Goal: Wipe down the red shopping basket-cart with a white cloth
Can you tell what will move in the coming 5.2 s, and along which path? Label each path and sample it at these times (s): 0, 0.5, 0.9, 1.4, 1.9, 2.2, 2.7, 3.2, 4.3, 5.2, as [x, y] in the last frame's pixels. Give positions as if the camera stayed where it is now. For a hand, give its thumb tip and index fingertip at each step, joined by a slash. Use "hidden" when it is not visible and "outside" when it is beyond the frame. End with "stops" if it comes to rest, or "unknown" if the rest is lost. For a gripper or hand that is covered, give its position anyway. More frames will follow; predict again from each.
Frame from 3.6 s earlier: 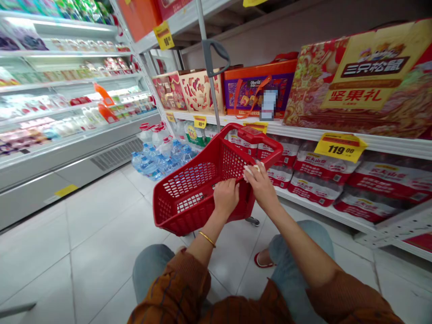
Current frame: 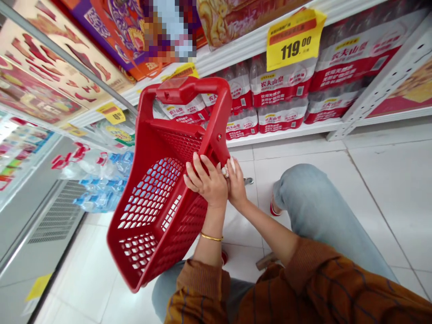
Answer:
red shopping basket-cart: [172, 176] [181, 168] [181, 164] [182, 166] [187, 155] [187, 153] [183, 162] [181, 163] [175, 169] [160, 183]
small white cloth: [228, 167] [231, 174] [233, 179] [228, 176] [231, 181] [234, 185] [234, 184] [232, 182] [230, 183] [207, 141]
left hand: [220, 165]/[202, 154] [227, 163]/[197, 154] [224, 162]/[194, 155] [225, 163]/[194, 154] [226, 162]/[193, 154] [225, 161]/[193, 154] [224, 162]/[192, 155] [222, 164]/[196, 157] [228, 190]/[226, 176] [207, 157]/[194, 139]
right hand: [226, 176]/[228, 161] [229, 180]/[234, 167] [234, 186]/[235, 173] [230, 183]/[234, 169] [232, 186]/[235, 174] [236, 191]/[236, 177] [236, 189]/[237, 176] [236, 188]/[236, 174] [232, 187]/[232, 175] [209, 151]/[205, 132]

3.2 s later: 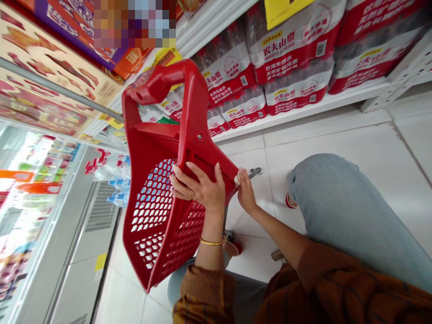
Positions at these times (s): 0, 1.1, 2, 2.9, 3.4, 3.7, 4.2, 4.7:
red shopping basket-cart: [169, 171] [172, 173] [143, 200] [142, 215] [146, 223] [136, 232] [125, 249] [122, 261]
small white cloth: [237, 179] [235, 180] [188, 145] [179, 137] [189, 141] [183, 146] [171, 185] [180, 172]
left hand: [218, 165]/[186, 161] [231, 189]/[227, 175] [194, 162]/[171, 146] [190, 154]/[177, 139] [194, 162]/[185, 148] [185, 175]/[178, 161] [170, 206]/[165, 194] [172, 220]/[169, 208]
right hand: [242, 184]/[240, 170] [238, 184]/[236, 171] [195, 156]/[179, 137] [186, 149]/[169, 143] [205, 139]/[180, 139] [200, 144]/[175, 145] [186, 182]/[162, 181] [196, 168]/[161, 169]

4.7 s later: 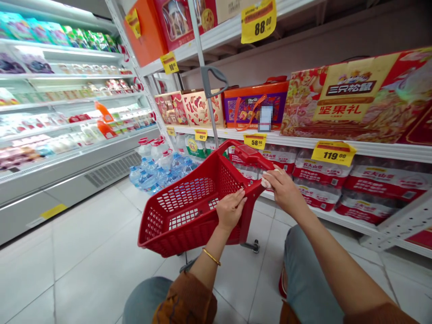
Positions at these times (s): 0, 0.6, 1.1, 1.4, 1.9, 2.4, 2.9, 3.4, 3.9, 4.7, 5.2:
red shopping basket-cart: [204, 200] [204, 204] [205, 201] [203, 198] [205, 200] [208, 202] [209, 199] [206, 199] [203, 200] [199, 203] [194, 203]
small white cloth: [266, 182] [248, 199] [255, 195] [248, 201] [251, 201] [267, 195] [260, 202] [264, 203] [258, 208] [267, 209] [257, 217]
left hand: [244, 198]/[247, 192] [243, 200]/[249, 195] [244, 202]/[246, 198] [239, 206]/[240, 201] [248, 202]/[250, 189] [262, 201]/[259, 193] [253, 201]/[257, 194] [252, 206]/[252, 198] [245, 209]/[246, 203] [240, 217]/[240, 210] [238, 218]/[239, 208]
right hand: [273, 185]/[260, 176] [256, 205]/[243, 194] [263, 198]/[252, 188] [256, 203]/[247, 193] [257, 205]/[247, 194] [273, 198]/[263, 186] [265, 207]/[257, 193] [271, 205]/[261, 195] [264, 212]/[252, 200] [268, 211]/[254, 201] [258, 218]/[246, 207]

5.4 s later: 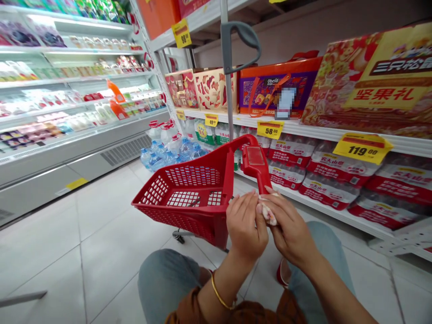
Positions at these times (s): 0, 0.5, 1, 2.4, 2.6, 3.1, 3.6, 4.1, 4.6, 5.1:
red shopping basket-cart: [205, 191] [204, 192] [202, 195] [196, 198] [196, 198] [196, 196] [193, 199] [192, 201] [201, 196] [216, 188]
small white cloth: [267, 213] [273, 203] [271, 180] [260, 180] [264, 197] [260, 188] [254, 179] [254, 189] [255, 192] [256, 195]
left hand: [257, 208]/[261, 196] [264, 209]/[267, 200] [263, 210]/[266, 202] [266, 211]/[268, 202] [266, 211]/[268, 203] [264, 211]/[268, 203] [261, 218]/[266, 209] [254, 230]/[262, 221] [244, 232]/[255, 226] [234, 223]/[246, 223]
right hand: [268, 215]/[257, 200] [273, 207]/[261, 197] [270, 186]/[263, 174] [264, 181]/[256, 181] [268, 203]/[259, 195] [263, 189]/[256, 189] [257, 180]/[251, 182] [257, 190]/[249, 190] [258, 195]/[251, 195] [260, 197]/[252, 197]

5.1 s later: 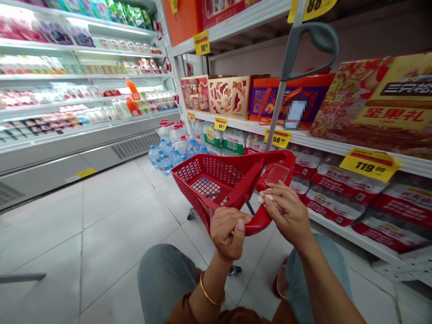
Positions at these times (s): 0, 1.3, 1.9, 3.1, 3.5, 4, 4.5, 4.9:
red shopping basket-cart: [226, 187] [221, 178] [215, 177] [210, 180] [210, 176] stops
small white cloth: [263, 198] [224, 196] [224, 195] [239, 180] [213, 195] [221, 189] [234, 182] [209, 197]
left hand: [241, 221]/[252, 222] [209, 203]/[215, 207] [225, 207]/[228, 201] [216, 204]/[219, 203] [210, 206]/[215, 205] [207, 207]/[213, 206] [203, 209]/[209, 209] [205, 207]/[209, 210]
right hand: [266, 200]/[259, 199] [227, 204]/[220, 195] [228, 204]/[220, 195] [242, 184]/[240, 179] [215, 202]/[210, 195] [222, 193]/[219, 192] [235, 186]/[233, 182] [209, 203]/[204, 198]

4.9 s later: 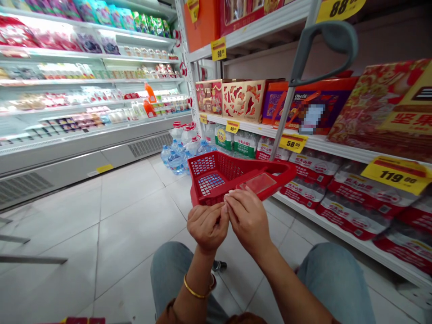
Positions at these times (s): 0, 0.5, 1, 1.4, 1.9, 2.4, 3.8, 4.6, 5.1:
red shopping basket-cart: [231, 178] [230, 179] [229, 182] [231, 182] [234, 182] [242, 181] stops
small white cloth: [227, 197] [238, 189] [229, 192] [229, 191] [228, 192] [238, 192] [240, 194] [253, 190] [244, 193]
left hand: [224, 207]/[227, 210] [218, 208]/[222, 210] [201, 210]/[208, 211] [199, 205]/[206, 207] [221, 202]/[224, 193] [235, 208]/[239, 195] [237, 210]/[241, 198] stops
right hand: [228, 203]/[223, 198] [238, 193]/[234, 191] [230, 197]/[226, 193] [229, 196]/[227, 191] [228, 197]/[227, 191] [241, 200]/[236, 192] [243, 201]/[238, 195] [254, 195]/[249, 190] [247, 198]/[242, 193]

